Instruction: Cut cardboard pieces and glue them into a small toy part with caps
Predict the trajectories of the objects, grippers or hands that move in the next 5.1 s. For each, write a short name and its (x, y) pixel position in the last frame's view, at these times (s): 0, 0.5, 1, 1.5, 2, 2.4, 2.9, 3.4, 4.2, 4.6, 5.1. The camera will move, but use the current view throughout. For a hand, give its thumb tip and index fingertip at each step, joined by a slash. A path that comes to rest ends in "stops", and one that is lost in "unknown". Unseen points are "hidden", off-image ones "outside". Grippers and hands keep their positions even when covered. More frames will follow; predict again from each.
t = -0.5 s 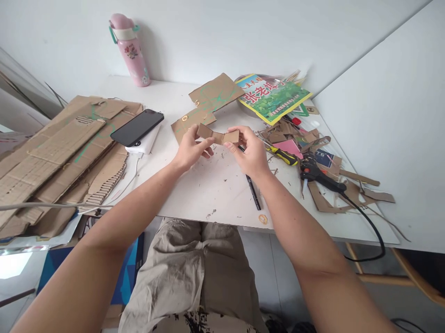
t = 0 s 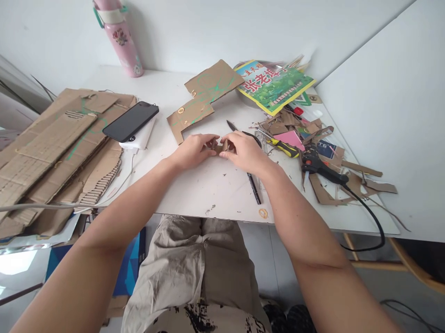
small folded cardboard piece: (218, 146) (217, 145) (217, 146) (217, 145) (215, 146) (212, 145) (215, 132) (213, 137) (215, 133) (215, 130) (213, 134)
left hand: (214, 153)/(218, 143) (212, 155)/(215, 148) (210, 155)/(213, 148) (210, 155)/(210, 151) (211, 156)/(210, 145) (211, 155)/(207, 143) (214, 131)/(214, 116) (222, 134)/(219, 124) (224, 131)/(211, 132) (226, 132)/(212, 133) (222, 130)/(212, 132)
right hand: (216, 151)/(214, 143) (214, 153)/(210, 142) (214, 153)/(211, 143) (213, 154)/(210, 146) (210, 155)/(208, 149) (207, 155)/(210, 150) (211, 153)/(220, 138) (208, 146)/(219, 155) (213, 141)/(218, 154) (213, 140)/(219, 154) (208, 139)/(216, 155)

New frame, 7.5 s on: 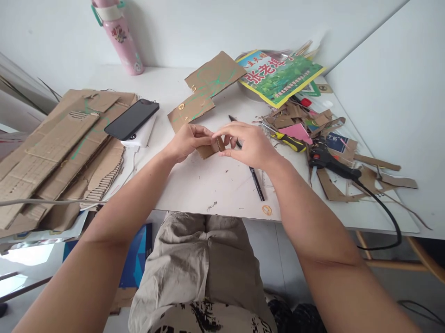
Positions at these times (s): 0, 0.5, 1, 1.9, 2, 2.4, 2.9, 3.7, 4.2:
black scissors: (236, 122) (236, 122) (236, 122) (236, 122) (236, 122) (242, 133) (246, 124) (223, 132) (222, 132)
small folded cardboard piece: (211, 146) (217, 142) (218, 142) (221, 136) (221, 136) (217, 130) (215, 126) (203, 118) (203, 116)
left hand: (218, 138)/(208, 139) (218, 153)/(216, 139) (216, 153)/(216, 147) (224, 133)/(213, 134) (225, 131)/(213, 139) (218, 122)/(208, 129) (217, 123)/(205, 128) (209, 116)/(195, 124) (212, 119)/(197, 124)
right hand: (213, 152)/(209, 140) (214, 151)/(215, 135) (213, 152)/(213, 138) (218, 143)/(222, 131) (217, 147)/(220, 133) (234, 138)/(241, 133) (241, 135)/(247, 126) (210, 148)/(227, 142) (209, 145)/(224, 142)

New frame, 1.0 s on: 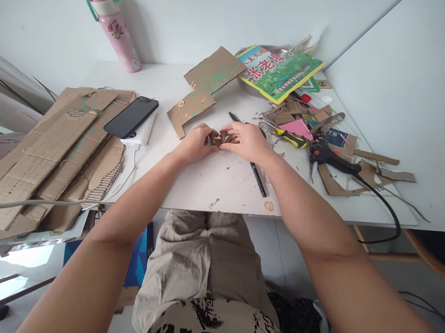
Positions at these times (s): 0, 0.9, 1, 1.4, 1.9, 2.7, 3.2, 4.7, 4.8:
black scissors: (238, 120) (238, 120) (238, 120) (243, 130) (247, 120) (224, 128) stops
small folded cardboard piece: (218, 139) (222, 133) (222, 133) (218, 126) (216, 123) (203, 114) stops
left hand: (216, 151)/(216, 144) (225, 129)/(214, 131) (226, 127)/(214, 136) (219, 118)/(209, 126) (218, 119)/(206, 125) (210, 112)/(195, 121) (213, 116)/(198, 120) (213, 114)/(196, 124) (213, 115)/(195, 125)
right hand: (213, 149)/(214, 136) (219, 140)/(222, 127) (218, 143)/(220, 130) (235, 135)/(241, 130) (242, 132)/(247, 122) (211, 145)/(228, 139) (210, 142)/(225, 139) (210, 143)/(227, 145) (210, 143)/(227, 146)

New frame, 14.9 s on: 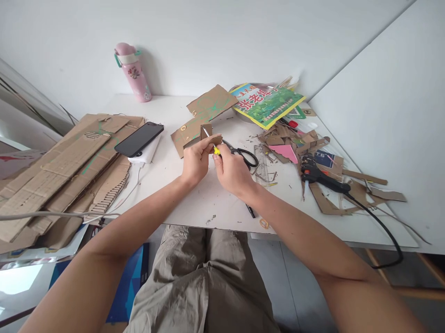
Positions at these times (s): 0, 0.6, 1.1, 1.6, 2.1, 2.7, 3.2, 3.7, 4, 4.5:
small folded cardboard piece: (211, 136) (207, 131) (213, 134) (209, 138) (208, 140) (214, 138) (204, 129) (214, 148) (222, 140) (212, 144)
yellow and black screwdriver: (217, 151) (218, 144) (218, 150) (218, 150) (218, 151) (218, 153) (217, 153) (236, 138) (245, 136) (229, 143)
left hand: (210, 141)/(221, 137) (207, 138)/(220, 135) (214, 140)/(225, 139) (214, 145)/(225, 145) (214, 146)/(224, 148) (217, 142)/(228, 144) (204, 130)/(211, 130) (206, 135)/(204, 139) (205, 134)/(203, 136) (215, 138)/(215, 140)
right hand: (209, 154)/(206, 151) (209, 148)/(211, 150) (209, 143)/(218, 164) (200, 150)/(213, 162) (204, 149)/(213, 160) (206, 144)/(216, 163) (202, 148)/(216, 166) (213, 148)/(219, 142) (223, 143)/(226, 141) (215, 146)/(217, 145)

